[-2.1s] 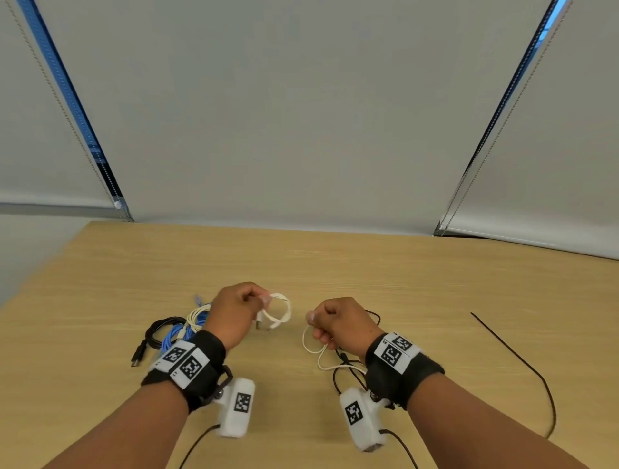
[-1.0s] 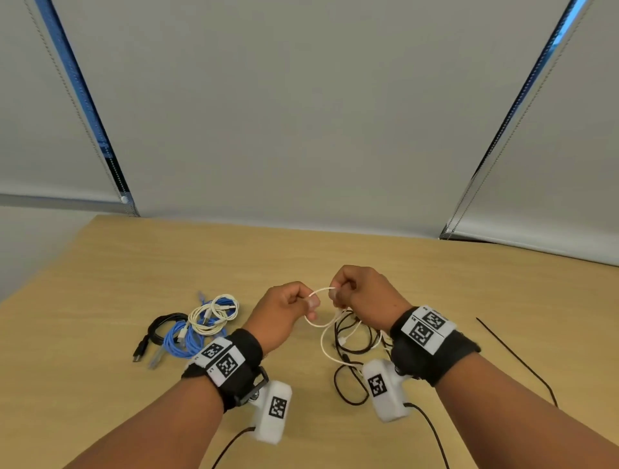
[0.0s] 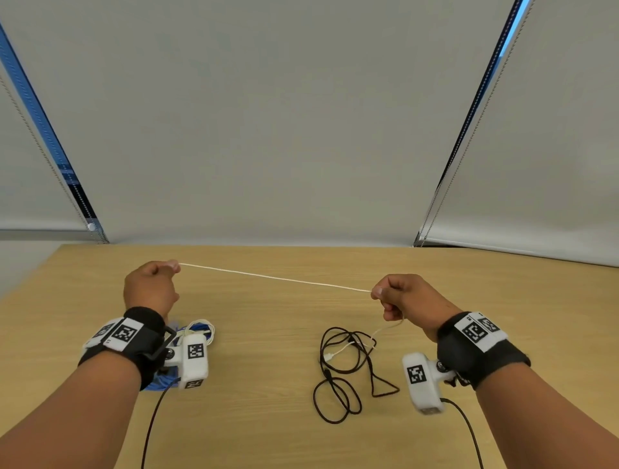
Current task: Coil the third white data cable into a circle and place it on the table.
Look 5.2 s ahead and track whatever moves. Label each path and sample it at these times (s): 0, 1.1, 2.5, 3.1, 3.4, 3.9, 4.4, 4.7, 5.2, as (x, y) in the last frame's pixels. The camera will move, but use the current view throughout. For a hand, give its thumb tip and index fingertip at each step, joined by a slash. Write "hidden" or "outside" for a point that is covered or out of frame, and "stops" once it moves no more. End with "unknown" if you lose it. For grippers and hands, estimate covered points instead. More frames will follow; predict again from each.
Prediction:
white data cable: (290, 280) (295, 257) (321, 285) (352, 264) (326, 262) (311, 281) (342, 277) (334, 276) (322, 267)
left hand: (172, 263)/(181, 265) (223, 216)/(236, 226) (300, 244)/(300, 252) (323, 280)/(335, 294) (311, 263)/(312, 277) (304, 254)/(318, 253) (331, 276)/(339, 294) (326, 274)/(339, 290) (303, 255)/(316, 263)
right hand: (376, 292)/(372, 299) (348, 292)/(344, 300) (320, 307)/(319, 325) (347, 261)/(339, 271) (340, 259)/(334, 270) (320, 296)/(311, 306) (348, 260)/(341, 271) (337, 256)/(333, 270) (345, 270)/(340, 280)

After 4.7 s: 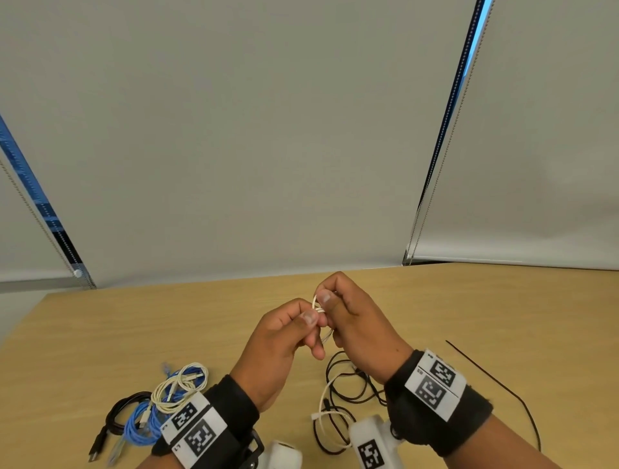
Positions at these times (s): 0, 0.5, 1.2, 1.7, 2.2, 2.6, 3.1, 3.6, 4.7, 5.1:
white data cable: (320, 312) (307, 304) (337, 327) (307, 302) (302, 317) (326, 336) (316, 331) (290, 320) (281, 328) (295, 325)
left hand: (312, 312)/(325, 327) (288, 295)/(301, 302) (322, 323)/(335, 338) (288, 294)/(300, 304) (295, 303)/(312, 305) (316, 329)/(327, 343) (311, 317)/(317, 321) (279, 312)/(287, 325) (273, 319)/(281, 325) (281, 318)/(291, 323)
right hand: (322, 292)/(319, 306) (331, 304)/(327, 315) (340, 298)/(335, 310) (332, 306)/(327, 315) (305, 344)/(309, 356) (326, 316)/(325, 324) (316, 304)/(315, 314) (341, 332)/(335, 334) (318, 333)/(319, 349) (308, 351)/(311, 339)

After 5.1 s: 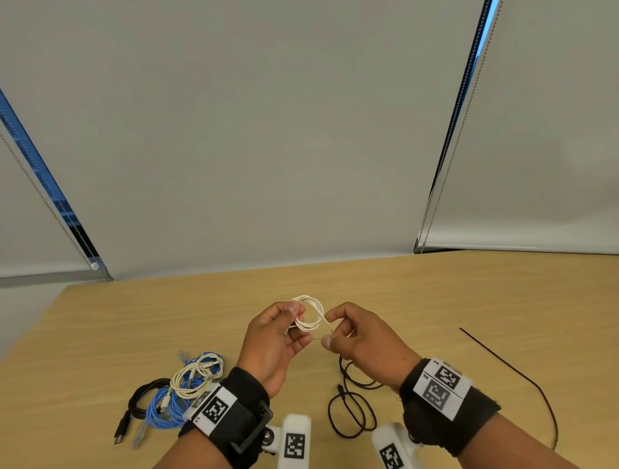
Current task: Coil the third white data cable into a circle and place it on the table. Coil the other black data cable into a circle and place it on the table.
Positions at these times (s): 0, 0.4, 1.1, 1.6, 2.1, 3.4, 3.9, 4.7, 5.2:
white data cable: (309, 312) (313, 315) (323, 313) (317, 319) (325, 334) (200, 365) stops
thin black data cable: (353, 395) (353, 395) (353, 395) (353, 395) (353, 395) (353, 380) (345, 373) (346, 365) (341, 339)
left hand: (295, 306)/(304, 310) (299, 311)/(309, 315) (309, 308)/(320, 315) (304, 311)/(315, 318) (318, 328)/(322, 341) (259, 349)/(259, 332) (284, 320)/(293, 335) (317, 299)/(322, 302) (344, 295)/(339, 283)
right hand: (322, 338)/(324, 326) (347, 304)/(337, 308) (348, 307)/(334, 308) (315, 324)/(319, 307) (322, 316)/(323, 318) (345, 394)/(349, 404) (342, 344)/(345, 353) (341, 317)/(337, 330) (348, 282)/(342, 288)

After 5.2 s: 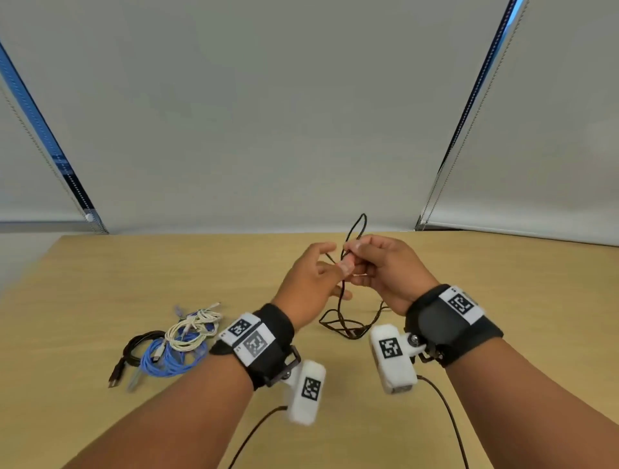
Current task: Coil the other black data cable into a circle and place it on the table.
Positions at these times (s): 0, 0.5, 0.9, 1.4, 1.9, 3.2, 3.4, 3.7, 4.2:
thin black data cable: (346, 295) (333, 271) (323, 278) (323, 257) (297, 268) (302, 282) (293, 280) (302, 274) (305, 254)
left hand: (347, 260)/(341, 248) (310, 280)/(310, 293) (296, 286)/(298, 297) (302, 271)/(307, 281) (275, 269)/(278, 279) (286, 283)/(293, 293) (275, 279)/(277, 284) (262, 266)/(272, 276) (293, 274)/(291, 285)
right hand: (351, 247)/(345, 252) (376, 228)/(367, 231) (370, 258)/(366, 269) (346, 240)/(348, 249) (320, 244)/(314, 222) (310, 285)/(310, 287) (308, 281)/(311, 288) (337, 277)/(337, 283) (325, 238)/(326, 247)

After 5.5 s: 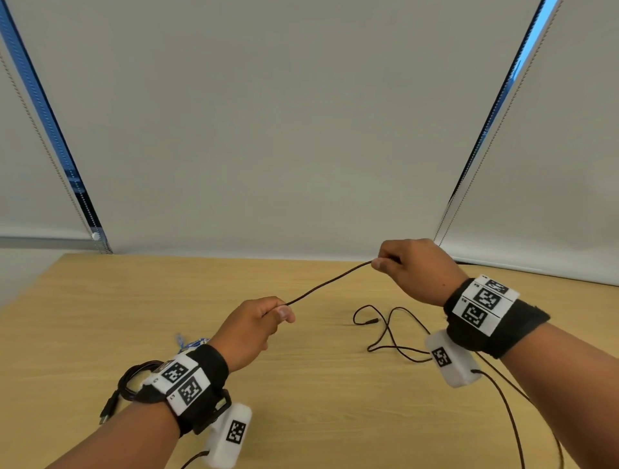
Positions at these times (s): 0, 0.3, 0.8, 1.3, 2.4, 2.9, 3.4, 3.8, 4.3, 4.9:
thin black data cable: (358, 268) (357, 281) (321, 315) (337, 310) (333, 301) (321, 313) (318, 282) (317, 287) (337, 301) (306, 256)
left hand: (282, 307)/(291, 322) (284, 287)/(293, 301) (311, 299)/(319, 315) (323, 292)/(328, 315) (320, 295)/(328, 316) (317, 301)/(310, 327) (303, 263)/(305, 289) (314, 272)/(317, 287) (321, 273)/(324, 300) (290, 238)/(300, 259)
right hand: (374, 258)/(382, 269) (371, 278)/(375, 288) (324, 318)/(323, 331) (335, 282)/(333, 287) (321, 302)/(314, 270) (322, 314)/(315, 292) (348, 284)/(341, 298) (320, 305)/(327, 317) (332, 264)/(329, 273) (345, 285)/(330, 291)

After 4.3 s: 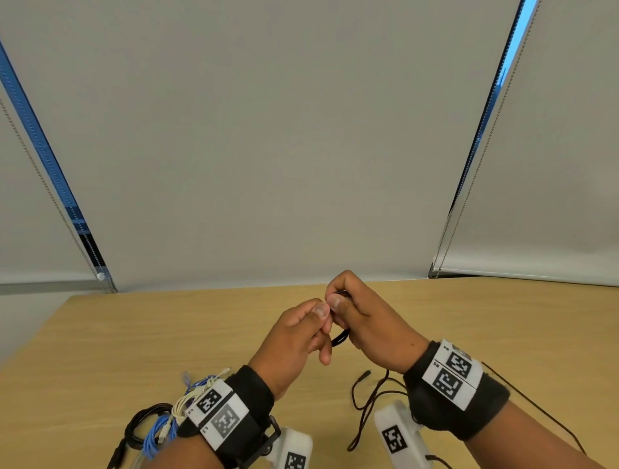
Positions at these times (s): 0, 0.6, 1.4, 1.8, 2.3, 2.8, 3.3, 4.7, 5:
thin black data cable: (339, 334) (305, 289) (329, 327) (333, 340) (318, 319) (283, 266) (354, 330) (296, 277) (349, 327)
left hand: (322, 305)/(327, 333) (288, 274)/(298, 295) (322, 312)/(333, 342) (321, 318)/(322, 345) (303, 301)/(308, 327) (285, 266)/(299, 270) (350, 324)/(356, 343) (298, 279)/(307, 289) (333, 316)/(345, 340)
right hand: (332, 296)/(330, 305) (347, 315)/(333, 322) (336, 307)/(331, 314) (323, 309)/(321, 320) (342, 306)/(337, 317) (327, 374)/(324, 383) (362, 289)/(347, 302) (328, 356)/(314, 363) (355, 299)/(347, 310)

